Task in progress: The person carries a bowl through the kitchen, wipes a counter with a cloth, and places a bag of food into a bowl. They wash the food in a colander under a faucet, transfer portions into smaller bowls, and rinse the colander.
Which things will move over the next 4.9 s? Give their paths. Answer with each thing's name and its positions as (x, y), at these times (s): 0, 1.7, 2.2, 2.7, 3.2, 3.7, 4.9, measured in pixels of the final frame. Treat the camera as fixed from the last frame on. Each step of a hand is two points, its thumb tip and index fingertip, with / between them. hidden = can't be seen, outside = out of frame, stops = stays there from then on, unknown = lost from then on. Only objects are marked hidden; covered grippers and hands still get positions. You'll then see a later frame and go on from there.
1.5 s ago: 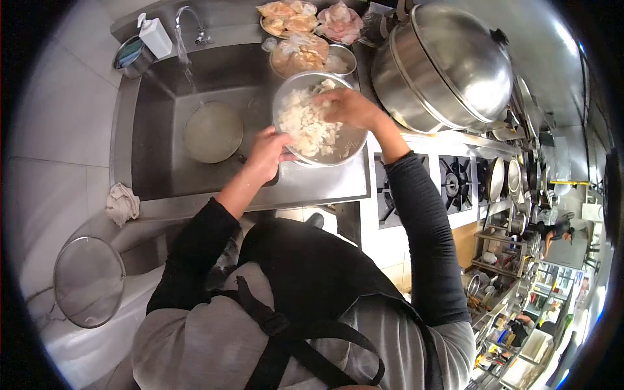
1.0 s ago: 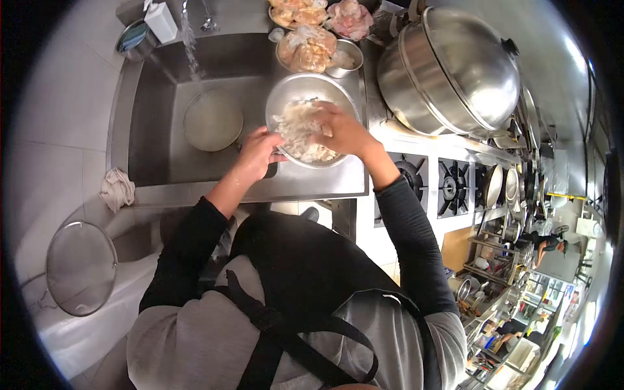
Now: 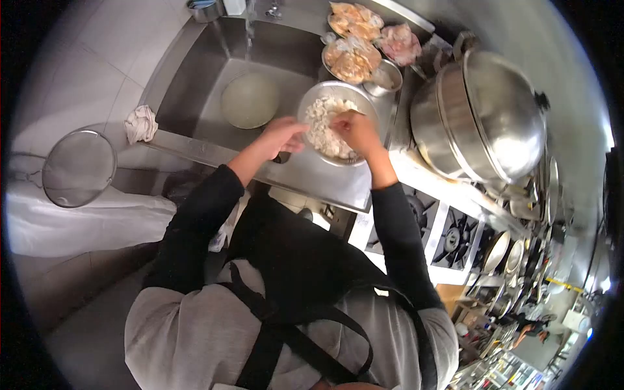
white hand towel: hidden hidden (352, 368) (352, 368) (352, 368) (358, 374) (379, 387)
left hand: (307, 124)/(303, 127) (227, 82)/(226, 81) unknown
right hand: (340, 125)/(339, 119) (250, 58)/(252, 50) unknown

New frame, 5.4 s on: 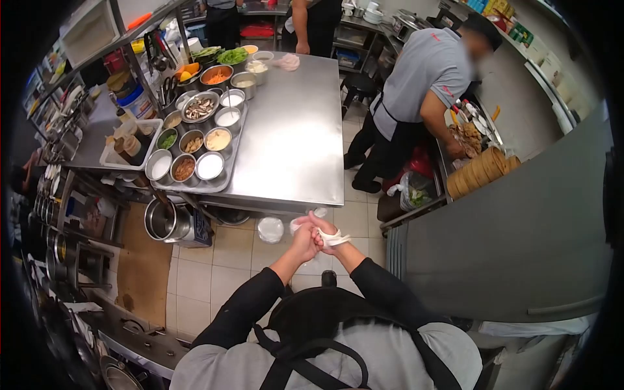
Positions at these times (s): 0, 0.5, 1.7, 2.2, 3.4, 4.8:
pink wiping cloth: (288, 61) (288, 61) (288, 61) (288, 61) (333, 49) (275, 60)
left hand: (313, 225)/(317, 230) (267, 274)/(259, 264) (285, 192)/(263, 180) (279, 172)/(259, 170) (314, 70)/(308, 72) (299, 36)/(294, 36)
right hand: (317, 214)/(307, 227) (372, 274)/(374, 272) (364, 124)/(363, 125) (307, 59)/(308, 60) (336, 46)/(332, 46) (329, 33)/(328, 33)

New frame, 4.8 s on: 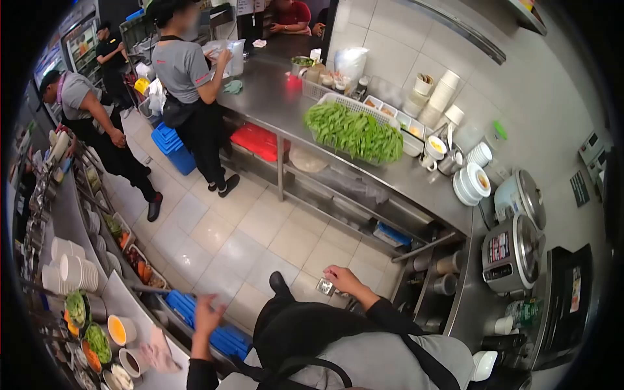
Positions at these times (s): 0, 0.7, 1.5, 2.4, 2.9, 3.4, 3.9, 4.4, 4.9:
clear plastic bag: hidden hidden hidden (348, 12) (230, 100) (220, 321) (225, 375) (176, 372) (171, 368)
left hand: (222, 306)/(216, 298) (230, 261)/(227, 262) (260, 243)/(253, 250) (250, 227)/(248, 232) (271, 112)/(242, 116) (239, 326)/(232, 316) outside (145, 373)/outside (138, 377)/(134, 385)
right hand: (328, 276)/(327, 273) (356, 59)/(358, 62) (359, 34)/(363, 38) (353, 5)/(354, 7) (231, 76)/(225, 84) (259, 291)/(242, 302) (185, 335)/(174, 337) (128, 332)/(115, 319) (124, 326)/(120, 320)

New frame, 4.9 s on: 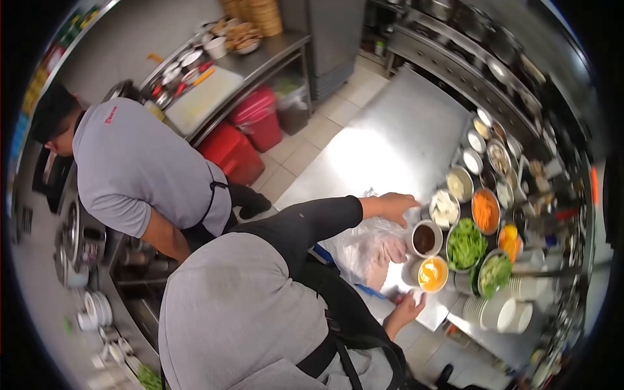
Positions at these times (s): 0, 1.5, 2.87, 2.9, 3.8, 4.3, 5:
clear plastic bag: (357, 249) (304, 122) (372, 19) (373, 19) (437, 16) (432, 13) outside
paper cup of yellow liquid: (430, 274) (405, 195) hidden hidden hidden hidden hidden
left hand: (407, 225)/(419, 207) (305, 121)/(309, 120) (357, 25)/(359, 25) (359, 26)/(361, 26) (403, 9)/(403, 10) (402, 6)/(402, 4) outside
right hand: (412, 291)/(421, 292) (305, 147)/(311, 143) (389, 29)/(390, 29) (390, 28)/(390, 28) (445, 21)/(445, 22) (437, 13)/(437, 14) outside

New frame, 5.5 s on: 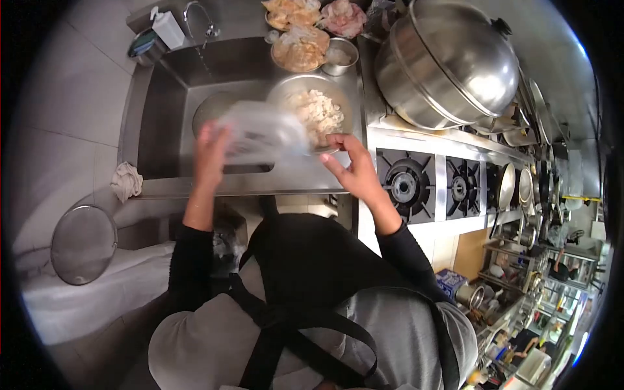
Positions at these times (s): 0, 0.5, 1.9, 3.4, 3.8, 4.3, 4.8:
steel colander of pale food pieces: (314, 113) (320, 130) (370, 122) (330, 162) stops
steel mixing bowl: hidden hidden (314, 152) (213, 102) (217, 114) (244, 111) (233, 117)
clear plastic bag: (261, 133) (225, 123) (310, 98) stops
left hand: (228, 127)/(226, 123) (201, 125)/(202, 123) (297, 166)/(294, 162) (199, 129)/(192, 122) (204, 145)/(195, 142) (212, 142)/(211, 146) (210, 152)/(208, 155)
right hand: (325, 164)/(331, 145) (341, 175)/(336, 167) (402, 155)/(398, 151) (328, 82)/(331, 84) (322, 84)/(324, 85) (341, 49)/(338, 46) (346, 64)/(350, 68)

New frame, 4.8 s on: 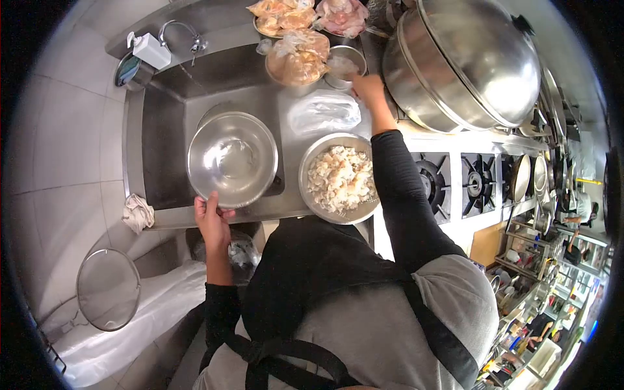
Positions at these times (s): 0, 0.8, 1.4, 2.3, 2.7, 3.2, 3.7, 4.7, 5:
steel mixing bowl: (232, 160) (242, 122) (225, 132) (299, 9) (299, 11) (292, 42) hidden hidden hidden
small steel container: (344, 66) (289, 68) (230, 58) (364, 107) (363, 105) (325, 117) (256, 148) (265, 156) (267, 160)
left hand: (215, 192)/(214, 194) (236, 146)/(234, 147) (221, 155)/(219, 148) (273, 28)/(271, 28) (275, 26)/(276, 28) (303, 122)/(296, 113) (242, 163)/(233, 160) (252, 169)/(242, 165) (256, 176)/(245, 151)
right hand: (350, 70)/(355, 73) (315, 77)/(319, 81) (260, 80)/(263, 77) (375, 127)/(369, 129) (375, 122)/(370, 126) (349, 128)/(348, 135) (343, 181)/(338, 157) (353, 177)/(346, 154) (354, 176)/(349, 156)

